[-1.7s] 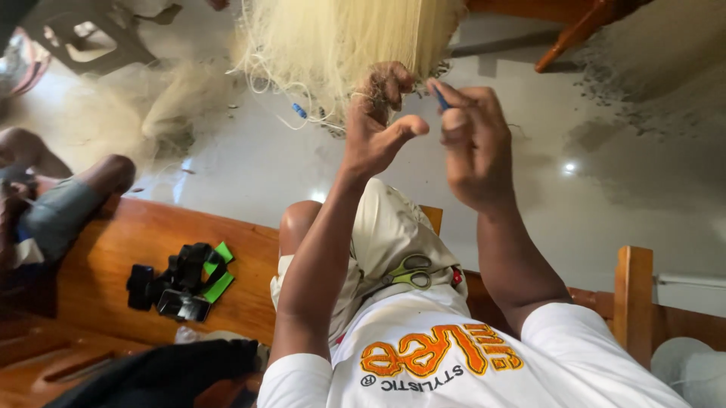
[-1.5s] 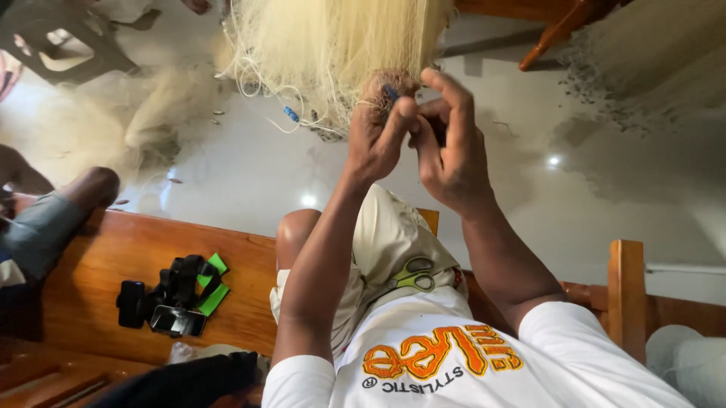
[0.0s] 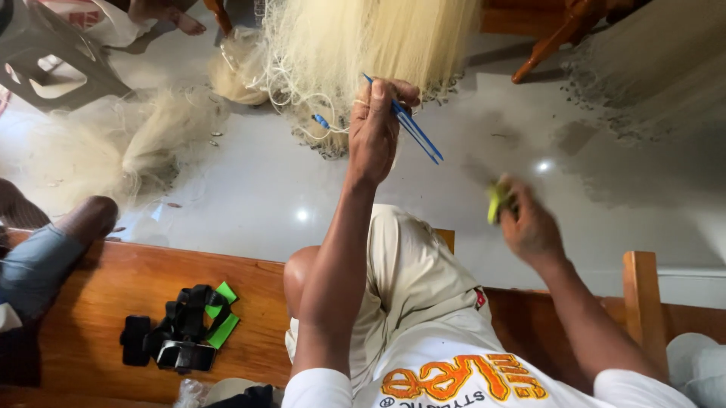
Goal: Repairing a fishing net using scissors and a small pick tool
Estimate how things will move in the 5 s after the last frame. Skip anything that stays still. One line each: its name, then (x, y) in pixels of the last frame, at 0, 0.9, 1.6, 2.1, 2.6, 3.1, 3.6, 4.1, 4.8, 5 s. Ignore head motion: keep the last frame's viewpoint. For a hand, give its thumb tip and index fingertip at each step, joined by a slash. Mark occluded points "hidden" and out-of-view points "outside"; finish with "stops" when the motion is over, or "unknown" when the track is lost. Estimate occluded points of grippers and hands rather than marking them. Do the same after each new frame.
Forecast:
blue netting needle: (405, 120) (399, 144) (389, 119) (453, 170) (530, 188) (594, 232) (665, 280) (656, 266) (609, 241) (509, 264)
green-handled scissors: (497, 202) (466, 126) (436, 279) (454, 323) stops
cream fishing net with weighted cord: (363, 57) (345, 75) (359, 57) (381, 89) (396, 111) (414, 151) (449, 164) (445, 175) (453, 190) (451, 180)
left hand: (377, 84)/(408, 92) (371, 108)/(390, 121) (357, 95)/(385, 91) (436, 138)/(456, 123) (465, 176)/(471, 154) (529, 243)/(546, 220) (468, 212)/(476, 202) (430, 246)/(433, 237) (496, 269)/(494, 249) (492, 266)/(490, 253)
right hand: (501, 209)/(505, 179) (477, 136)/(478, 103) (449, 284)/(443, 267) (483, 190)/(483, 185) (521, 193)/(522, 185) (583, 243)/(541, 255) (702, 264)/(675, 239) (668, 244)/(657, 232) (616, 223)/(591, 218) (534, 248)/(505, 251)

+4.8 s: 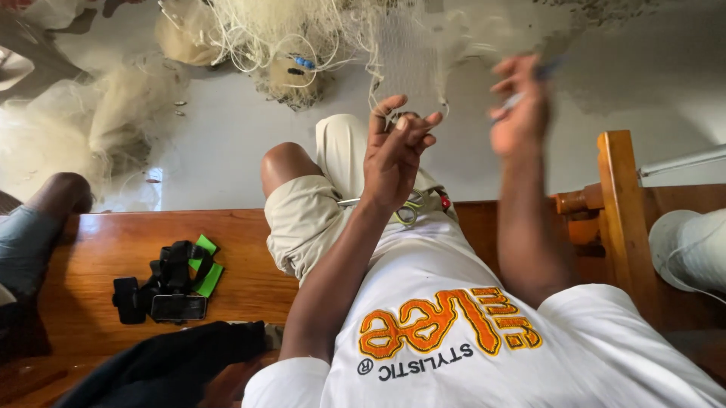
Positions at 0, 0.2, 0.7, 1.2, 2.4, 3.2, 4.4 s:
blue netting needle: (529, 86) (435, 133) (463, 128) (415, 171) (453, 171) (455, 171) (455, 160)
green-handled scissors: (399, 209) (399, 209) (399, 209) (399, 209) (417, 143) (422, 144) (416, 139)
cream fishing net with weighted cord: (340, 40) (348, 40) (379, 73) (334, 83) (339, 77) (349, 79) (335, 80)
left hand: (405, 125)/(401, 105) (403, 125)/(402, 114) (371, 135)/(370, 133) (339, 144)/(341, 143) (366, 145)/(359, 148) (379, 148)/(375, 152) (368, 146)/(367, 145)
right hand: (530, 60)/(510, 66) (454, 110)/(429, 122) (445, 113)/(453, 109) (398, 176)/(400, 171) (425, 160)/(431, 124) (437, 160)/(434, 127) (431, 156)/(427, 122)

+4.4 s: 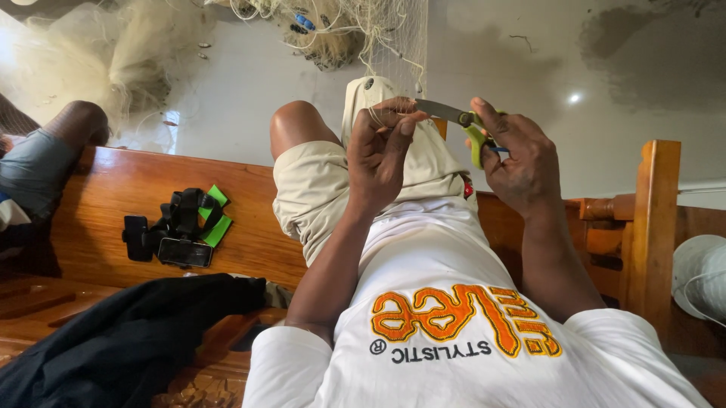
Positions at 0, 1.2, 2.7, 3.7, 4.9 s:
blue netting needle: (497, 148) hidden (607, 85) (649, 89) (489, 125)
green-handled scissors: (466, 120) (419, 202) stops
cream fishing net with weighted cord: (386, 40) (370, 33) (399, 48) (400, 59) (395, 54)
left hand: (410, 120)/(408, 119) (372, 108)/(372, 102) (440, 136)/(413, 116) (434, 145)/(424, 133) (396, 128)/(395, 125)
right hand: (470, 141)/(475, 102) (462, 154)/(454, 151) (641, 64)/(612, 53) (661, 73)/(621, 89) (449, 123)/(450, 125)

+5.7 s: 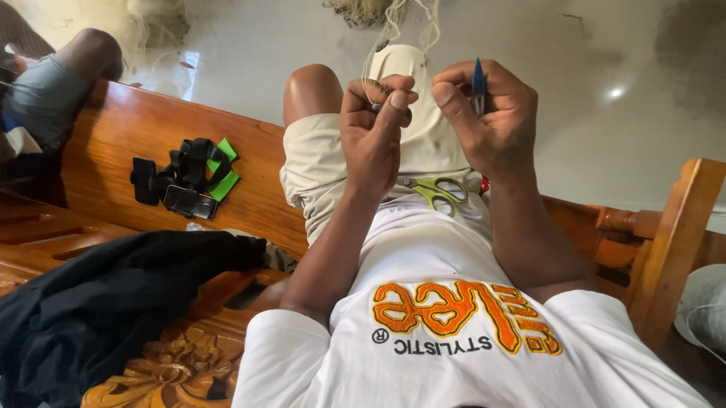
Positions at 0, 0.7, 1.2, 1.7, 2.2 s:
blue netting needle: (479, 88) (468, 86) (467, 92) (449, 91) (413, 100)
left hand: (399, 99)/(383, 105) (401, 103)/(379, 116) (402, 107)/(376, 123) (401, 110)/(369, 122) (424, 108)/(397, 112)
right hand: (439, 86)/(440, 90) (428, 89)/(429, 93) (426, 96)/(425, 100) (437, 82)/(440, 87) (426, 113)/(411, 72)

